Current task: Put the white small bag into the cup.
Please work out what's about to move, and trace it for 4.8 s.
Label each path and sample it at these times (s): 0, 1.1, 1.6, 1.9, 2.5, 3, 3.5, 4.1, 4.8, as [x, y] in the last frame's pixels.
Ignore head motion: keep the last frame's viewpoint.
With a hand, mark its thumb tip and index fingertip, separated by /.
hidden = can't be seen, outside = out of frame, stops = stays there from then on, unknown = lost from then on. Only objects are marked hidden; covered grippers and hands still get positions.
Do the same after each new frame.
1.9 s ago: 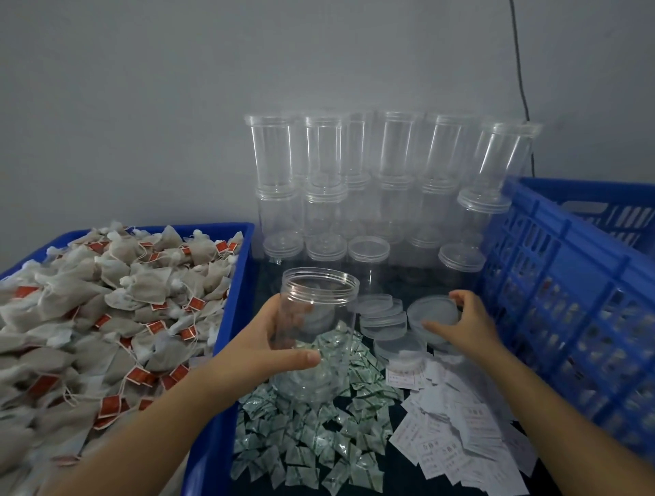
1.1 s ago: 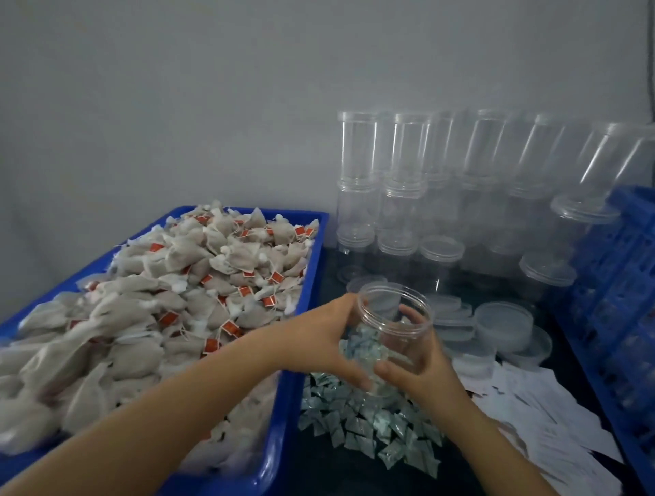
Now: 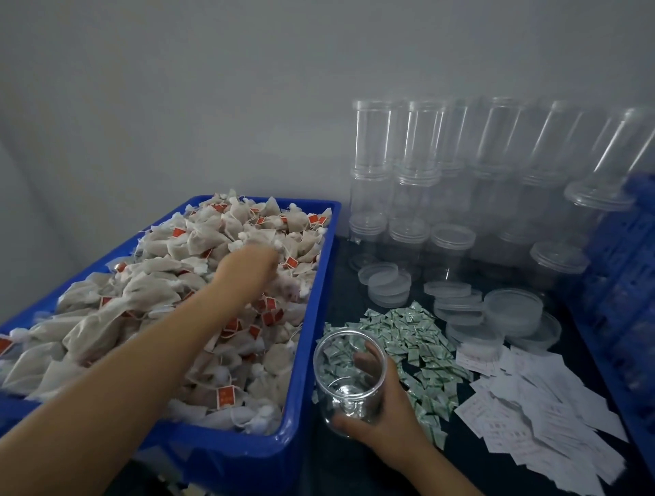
small white tea bag: hidden hidden hidden [284, 342] [349, 322] [348, 390] [349, 389] [348, 389] hidden
small white tea bag: hidden hidden hidden hidden hidden hidden hidden [263, 309] [351, 385]
left hand: [275, 266]/[272, 270] [300, 289]/[301, 274] [281, 362]/[284, 345] [277, 341]/[280, 339] [349, 332]/[353, 314] [288, 307]/[290, 289] [248, 341]/[248, 329] [287, 302]/[267, 299] [324, 281]/[320, 275]

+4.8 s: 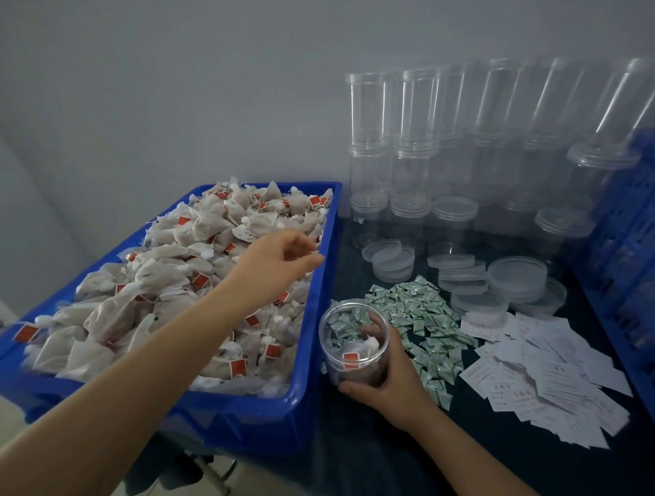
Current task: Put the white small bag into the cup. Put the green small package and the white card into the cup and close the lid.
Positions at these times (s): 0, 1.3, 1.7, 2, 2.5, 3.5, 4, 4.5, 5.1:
transparent plastic cup: [354, 346] [355, 346] [355, 349] [355, 344] [355, 346] [358, 351] [459, 361] [478, 369] [478, 369]
small white tea bag: hidden [330, 279] [349, 332] [349, 330] [349, 331] hidden hidden hidden hidden
small white tea bag: hidden hidden hidden hidden hidden [355, 333] [449, 351] [465, 361] [465, 362]
left hand: [324, 256]/[320, 250] [334, 282]/[334, 273] [365, 305]/[360, 285] [297, 274]/[298, 265] [299, 286]/[300, 287] [367, 316]/[361, 304] [395, 310]/[390, 299] [395, 329]/[383, 321] [405, 317]/[391, 320]
right hand: [335, 391]/[364, 313] [337, 389]/[363, 313] [336, 388]/[361, 314] [336, 390]/[362, 312] [334, 388]/[364, 311] [340, 387]/[364, 317] [429, 405]/[466, 326] [450, 418]/[485, 343] [451, 415]/[484, 341]

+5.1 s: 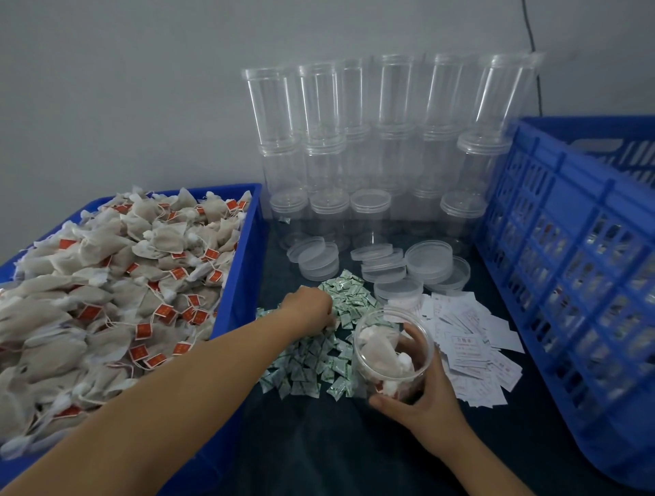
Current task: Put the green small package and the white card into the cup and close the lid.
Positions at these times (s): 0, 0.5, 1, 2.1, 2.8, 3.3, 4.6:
transparent plastic cup: [392, 357] [389, 358] [391, 363] [485, 391] [482, 387] [478, 390] [488, 384]
small white tea bag: [381, 352] [378, 352] [380, 358] [472, 382] [468, 378] [463, 392] [474, 358]
small green packet: hidden [375, 300] [406, 340] [496, 369] [494, 365] hidden hidden
white card with red print: hidden hidden hidden hidden [467, 304] [493, 373] hidden
left hand: [331, 314]/[317, 319] [376, 305]/[371, 297] [407, 327]/[402, 324] [463, 338]/[461, 329] [466, 294]/[461, 291] [501, 357]/[496, 354] [422, 375]/[414, 374]
right hand: [370, 408]/[397, 328] [366, 407]/[396, 329] [366, 403]/[396, 329] [459, 443]/[492, 353] [457, 440]/[491, 353] [449, 433]/[486, 356] [475, 396]/[442, 320]

